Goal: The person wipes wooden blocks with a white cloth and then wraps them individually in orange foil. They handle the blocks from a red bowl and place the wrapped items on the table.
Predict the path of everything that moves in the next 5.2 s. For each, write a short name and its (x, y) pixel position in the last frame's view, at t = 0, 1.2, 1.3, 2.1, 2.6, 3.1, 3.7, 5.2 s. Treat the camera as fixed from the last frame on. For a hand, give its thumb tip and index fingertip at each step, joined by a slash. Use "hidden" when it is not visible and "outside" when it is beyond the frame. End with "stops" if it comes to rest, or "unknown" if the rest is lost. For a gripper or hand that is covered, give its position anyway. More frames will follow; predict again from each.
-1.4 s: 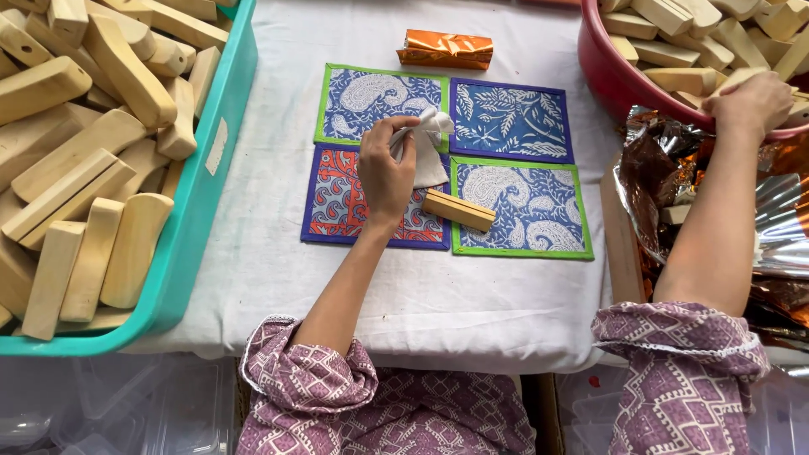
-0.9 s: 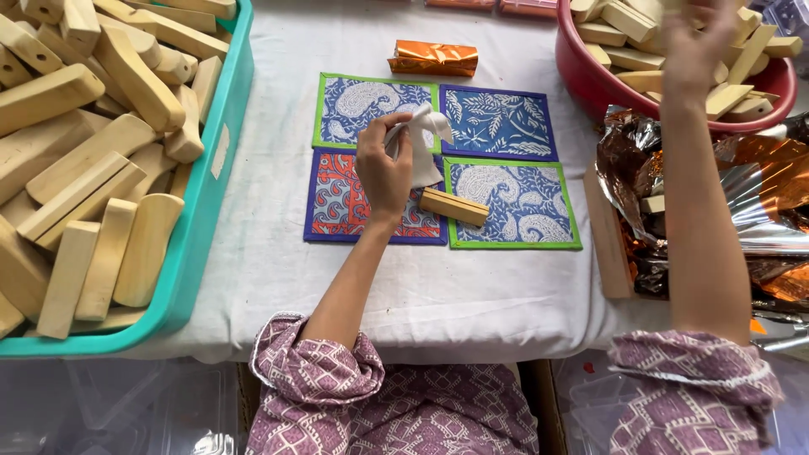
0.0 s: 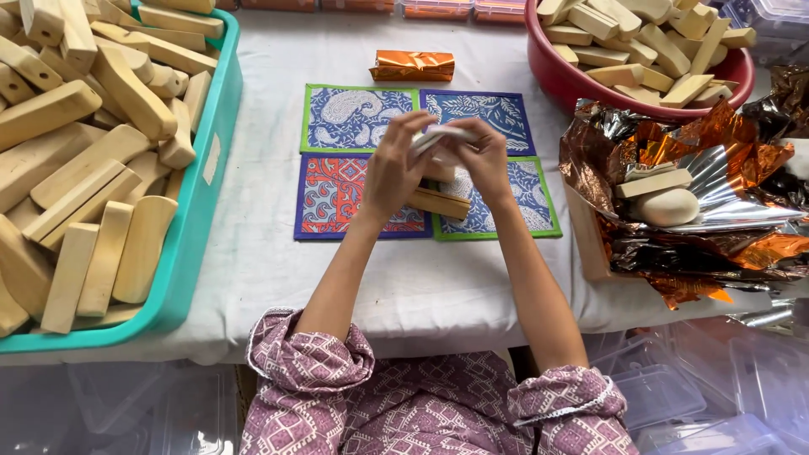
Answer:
white cloth: (437, 149) (441, 161) (444, 162) (453, 124) (448, 125) (423, 154) (434, 162) (467, 133)
wooden block: hidden (440, 141) (439, 146) (438, 149) (461, 156) (428, 130) (419, 148) (470, 169)
left hand: (435, 148)/(432, 115) (440, 167)/(425, 126) (440, 171)/(430, 130) (431, 157)/(418, 143) (464, 195)/(453, 177) (441, 162)/(401, 109) (410, 140)/(401, 121) (465, 199)/(456, 169)
right hand: (448, 140)/(446, 126) (458, 130)/(450, 147) (458, 130)/(454, 148) (470, 122)/(459, 125) (481, 124)/(464, 124) (442, 139)/(435, 121) (440, 140)/(431, 136) (501, 117)/(482, 109)

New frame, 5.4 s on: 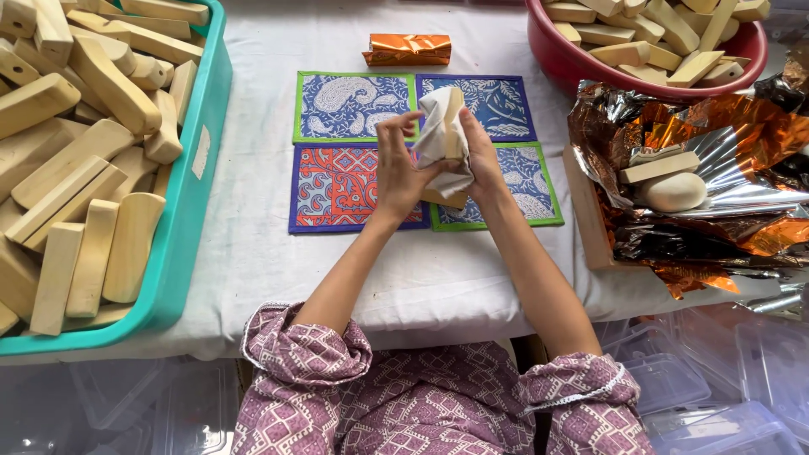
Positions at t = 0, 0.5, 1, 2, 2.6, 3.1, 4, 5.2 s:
white cloth: (437, 139) (445, 150) (457, 146) (439, 149) (484, 130) (433, 148) (491, 124) (473, 138)
wooden block: (454, 126) (434, 135) (428, 130) (446, 111) (467, 151) (424, 114) (406, 151) (406, 151)
wooden block: (439, 197) (439, 197) (439, 197) (439, 197) (439, 197) (439, 197) (440, 192) (388, 123)
left hand: (458, 165)/(415, 112) (463, 178)/(432, 102) (429, 137)/(420, 121) (442, 161)/(428, 114) (467, 179)/(470, 144) (444, 161)/(417, 98) (454, 207)/(448, 175) (392, 113)/(384, 108)
right hand: (467, 110)/(447, 108) (449, 119)/(442, 127) (484, 102)/(462, 111) (455, 118)/(438, 120) (502, 104)/(491, 119) (451, 121)/(433, 119) (548, 110)/(505, 101) (545, 111)/(469, 93)

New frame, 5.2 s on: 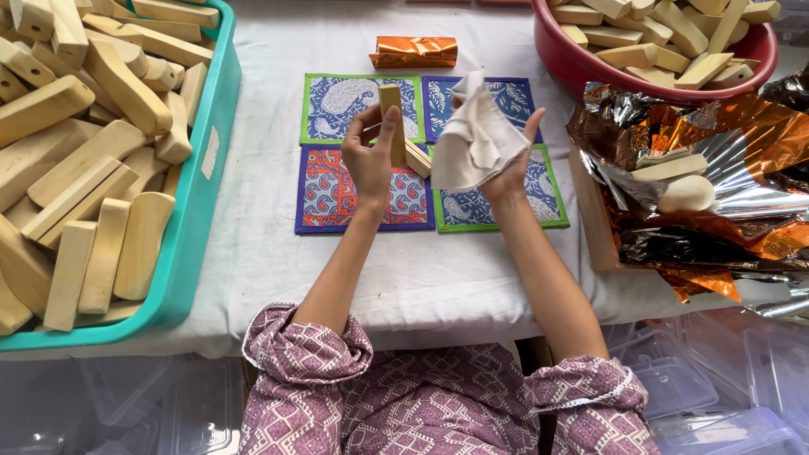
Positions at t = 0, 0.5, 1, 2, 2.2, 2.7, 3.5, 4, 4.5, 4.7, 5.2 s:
white cloth: (477, 139) (456, 142) (445, 162) (447, 170) (465, 162) (460, 147) (470, 145) (477, 120) (446, 153) (452, 157) (458, 161)
wooden block: (392, 124) (396, 126) (427, 139) (430, 126) (454, 131) (472, 134) (456, 138) (469, 163) (439, 115) (442, 123) (443, 130)
left hand: (395, 114)/(388, 110) (403, 116)/(392, 109) (435, 133)/(416, 116) (449, 168)/(407, 92) (444, 146)/(439, 113) (466, 178)/(447, 112) (456, 159)/(453, 145) (461, 181)/(470, 142) (452, 180)/(409, 95) (464, 184)/(423, 102) (458, 157)/(435, 104)
right hand: (549, 111)/(472, 94) (469, 120)/(451, 119) (492, 115)/(424, 121) (447, 125)/(434, 133) (476, 112)/(467, 112) (483, 119)/(462, 113) (498, 107)/(480, 109) (495, 112)/(476, 112) (447, 122)/(438, 117) (459, 117)/(446, 128) (467, 117)/(454, 127)

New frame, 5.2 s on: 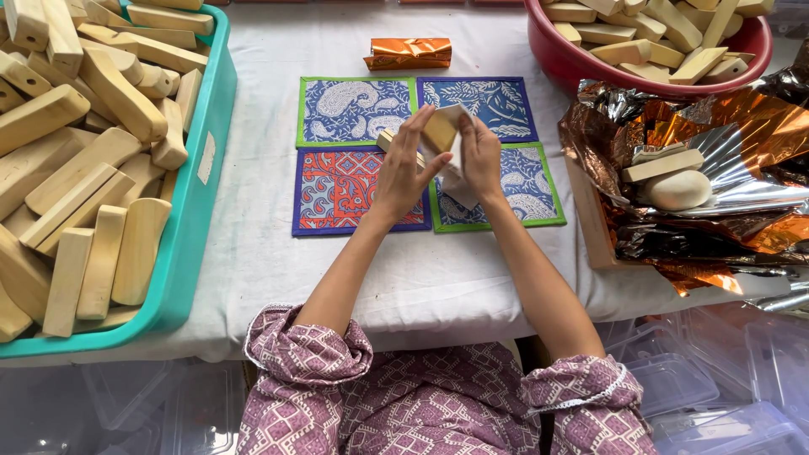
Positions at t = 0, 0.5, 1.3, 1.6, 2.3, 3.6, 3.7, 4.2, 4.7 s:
white cloth: (455, 162) (458, 160) (473, 115) (437, 153) (436, 168) (545, 103) (543, 127) stops
wooden block: (394, 145) (394, 145) (394, 145) (394, 145) (394, 145) (394, 145) (394, 145) (402, 152) (407, 157)
wooden block: (439, 131) (432, 138) (465, 148) (445, 115) (423, 139) (402, 153) (402, 152) (397, 144) (454, 125)
left hand: (454, 157)/(430, 106) (444, 154)/(430, 115) (461, 179)/(464, 154) (442, 167)/(420, 111) (429, 138)/(404, 110) (411, 132)/(383, 111) (411, 131)/(384, 111) (408, 127)/(392, 113) (419, 169)/(417, 140)
right hand: (463, 118)/(450, 128) (453, 122)/(448, 127) (491, 111)/(477, 105) (451, 124)/(447, 109) (446, 132)/(433, 127) (492, 137)/(540, 112) (493, 137)/(531, 120) (405, 172)/(408, 128) (464, 123)/(457, 104)

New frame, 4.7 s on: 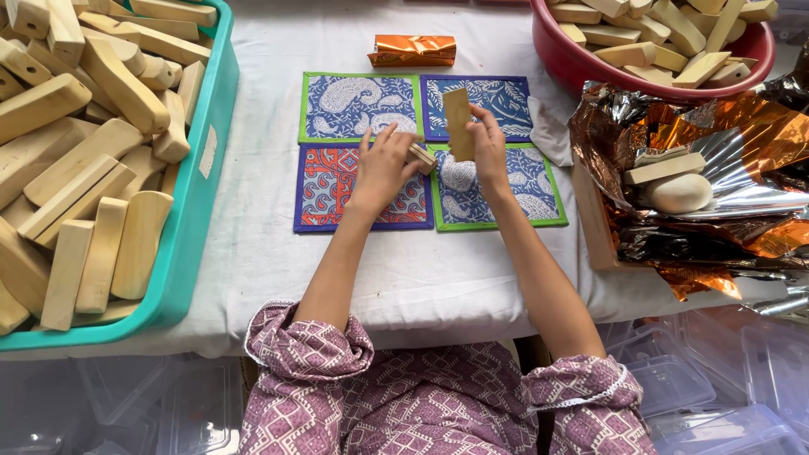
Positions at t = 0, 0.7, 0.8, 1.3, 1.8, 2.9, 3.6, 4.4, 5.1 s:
wooden block: (420, 154) (415, 140) (412, 134) (420, 141) (431, 142) (427, 139) (430, 144) stops
wooden block: (459, 124) (468, 121) (467, 121) (434, 142) (445, 143) (427, 149) (429, 153) stops
left hand: (422, 167)/(421, 137) (422, 147)/(405, 139) (418, 132)/(406, 129) (428, 141)/(416, 116) (438, 153)/(425, 116) (405, 161)/(405, 130) (408, 164)/(409, 134) (413, 167)/(410, 137) (416, 171)/(411, 133)
right hand: (468, 122)/(462, 103) (485, 115)/(474, 107) (480, 115)/(472, 108) (439, 136)/(436, 118) (438, 140)/(438, 126) (441, 157)/(444, 133) (466, 127)/(479, 111) (468, 127)/(479, 104) (447, 172)/(445, 140)

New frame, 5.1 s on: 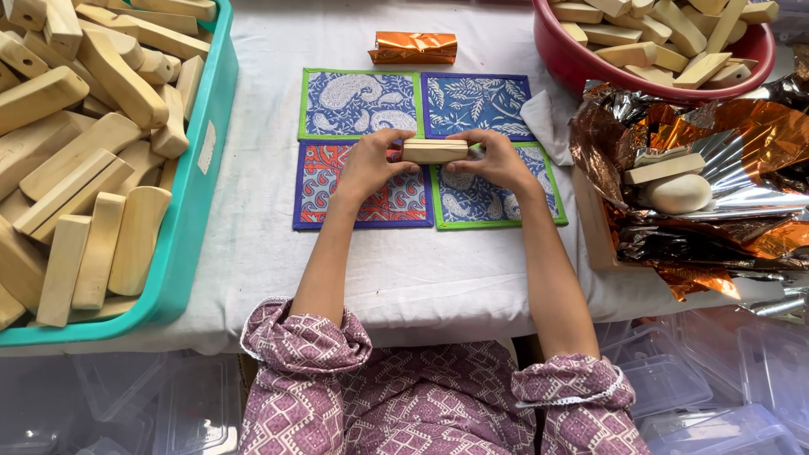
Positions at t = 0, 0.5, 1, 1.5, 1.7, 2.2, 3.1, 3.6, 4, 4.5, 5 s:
left hand: (416, 171)/(412, 133) (428, 157)/(416, 131) stops
right hand: (448, 172)/(446, 140) (513, 83)/(510, 73) (702, 99)/(703, 85) (709, 145)/(697, 132) (705, 150)/(699, 134) (708, 165)/(717, 134) (724, 153)/(750, 139) (737, 148)/(759, 135) (729, 155)/(749, 130) (728, 152)/(736, 147) (746, 145)/(739, 151)

